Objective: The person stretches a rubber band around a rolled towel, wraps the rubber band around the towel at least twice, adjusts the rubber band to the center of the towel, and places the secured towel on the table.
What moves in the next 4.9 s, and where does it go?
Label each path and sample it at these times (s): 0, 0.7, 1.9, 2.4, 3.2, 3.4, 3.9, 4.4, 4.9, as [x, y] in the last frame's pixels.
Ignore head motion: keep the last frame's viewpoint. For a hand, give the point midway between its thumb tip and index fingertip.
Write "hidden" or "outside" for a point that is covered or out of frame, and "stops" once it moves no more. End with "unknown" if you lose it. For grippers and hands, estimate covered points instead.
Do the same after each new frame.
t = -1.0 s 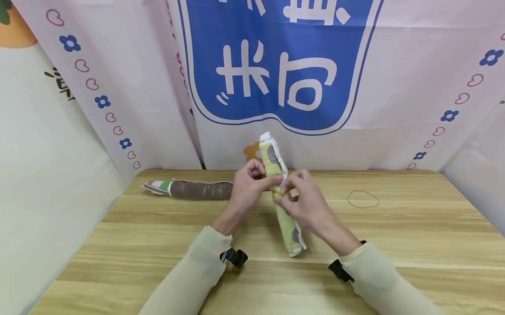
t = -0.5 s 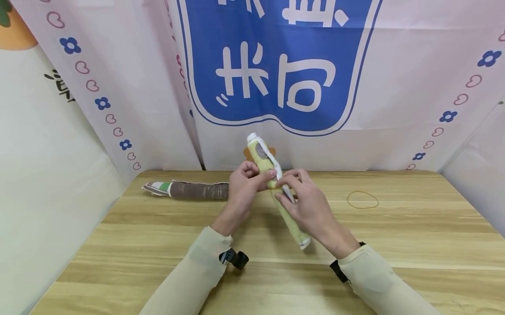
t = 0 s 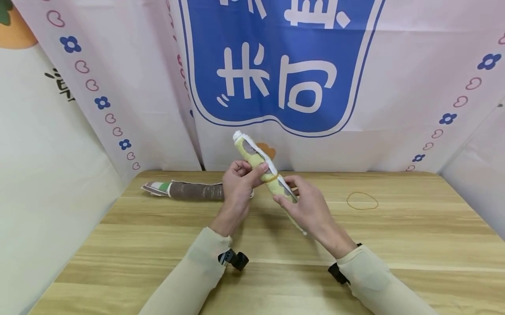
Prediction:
yellow patterned rolled towel: [271, 181] [291, 164] [327, 162] [339, 168] [352, 174] [356, 178] [360, 181] stops
thin orange rubber band: [271, 179] [292, 165] [328, 162] [340, 168] [353, 174] [357, 178] [361, 181] stops
left hand: [252, 167] [254, 163] [238, 175] [229, 182] [221, 187] [222, 189] stops
right hand: [272, 190] [294, 175] [330, 167] [341, 170] [354, 176] [358, 179] [362, 181] stops

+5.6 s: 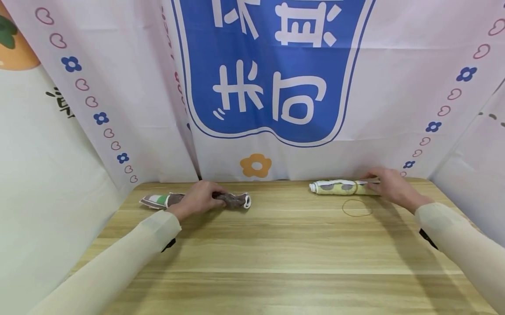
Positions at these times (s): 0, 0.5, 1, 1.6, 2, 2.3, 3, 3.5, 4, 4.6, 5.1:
brown striped rolled towel: [196, 201] [198, 200] [202, 200] [203, 201] [205, 201] [207, 201] [213, 205] [219, 205] [219, 203] [228, 207] [236, 208]
thin orange rubber band: [357, 207] [357, 207] [357, 207] [357, 207] [354, 205] [350, 199] [343, 192] [335, 194] [325, 196] [313, 198] [303, 199]
left hand: [220, 199] [220, 198] [225, 198] [225, 198] [227, 200] [228, 198] [237, 196] [244, 197] [244, 192] [254, 198] [263, 204]
right hand: [356, 182] [356, 197] [357, 202] [357, 203] [351, 196] [344, 191] [325, 181] [316, 182] [310, 182] [304, 183] [296, 185]

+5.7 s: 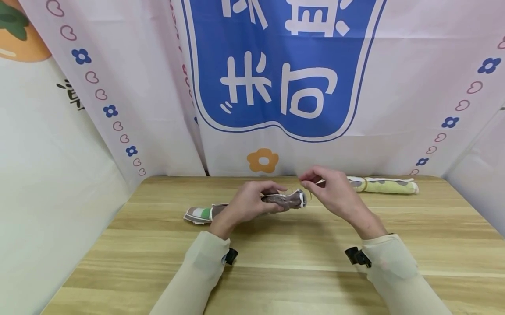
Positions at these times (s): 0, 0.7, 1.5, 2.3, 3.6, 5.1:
brown striped rolled towel: [246, 207] [245, 207] [241, 204] [240, 199] [241, 202] [237, 201]
thin orange rubber band: [305, 192] [296, 192] [284, 189] [279, 181] [277, 185] [284, 180]
left hand: [277, 200] [277, 199] [271, 189] [264, 175] [265, 175] [260, 170]
right hand: [294, 182] [294, 186] [283, 196] [282, 189] [273, 204] [278, 174]

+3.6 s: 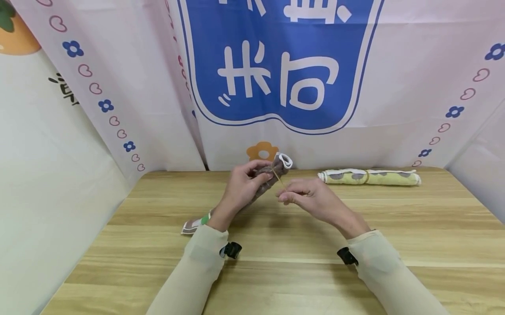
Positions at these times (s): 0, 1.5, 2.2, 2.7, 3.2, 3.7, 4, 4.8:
thin orange rubber band: [277, 179] [284, 174] [279, 176] [282, 177] [286, 182] [289, 186] [288, 187] [287, 190]
left hand: [265, 170] [259, 165] [258, 163] [265, 166] [271, 178] [279, 181] [284, 185] [274, 184]
right hand: [273, 199] [278, 168] [274, 177] [276, 174] [278, 172] [277, 185] [276, 188] [282, 187]

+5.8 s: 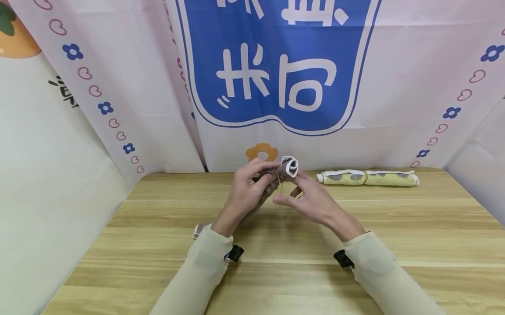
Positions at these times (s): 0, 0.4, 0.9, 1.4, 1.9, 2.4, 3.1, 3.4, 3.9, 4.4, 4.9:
brown striped rolled towel: [250, 200] [252, 201] [256, 202] [251, 200] [251, 204] [249, 204] [240, 200] [240, 201] [247, 205] [252, 204] [246, 200]
thin orange rubber band: [280, 183] [277, 176] [283, 174] [280, 176] [275, 180] [273, 178] [278, 175] [279, 176] [277, 175] [286, 178] [293, 180]
left hand: [270, 169] [264, 165] [269, 166] [261, 160] [263, 166] [262, 167] [253, 162] [255, 163] [257, 161] [271, 170] [278, 182]
right hand: [268, 182] [281, 185] [293, 189] [290, 201] [268, 203] [267, 188] [278, 171] [273, 178] [272, 179] [279, 169] [279, 174]

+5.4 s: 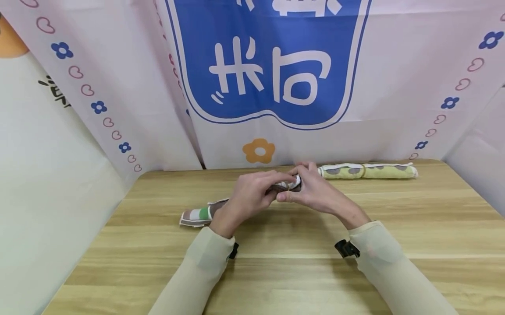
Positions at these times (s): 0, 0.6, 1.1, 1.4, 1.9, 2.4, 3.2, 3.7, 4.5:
brown striped rolled towel: [242, 200] [240, 205] [244, 205] [245, 205] [251, 201] [254, 200] [256, 201] [252, 203] [250, 201]
thin orange rubber band: [288, 186] [288, 189] [288, 188] [285, 185] [277, 173] [277, 173] [280, 173] stops
left hand: [280, 183] [272, 188] [269, 185] [267, 183] [260, 170] [265, 166] [270, 169] [270, 173] [268, 174]
right hand: [274, 187] [272, 191] [279, 188] [276, 189] [276, 185] [275, 176] [278, 174] [277, 186] [282, 177]

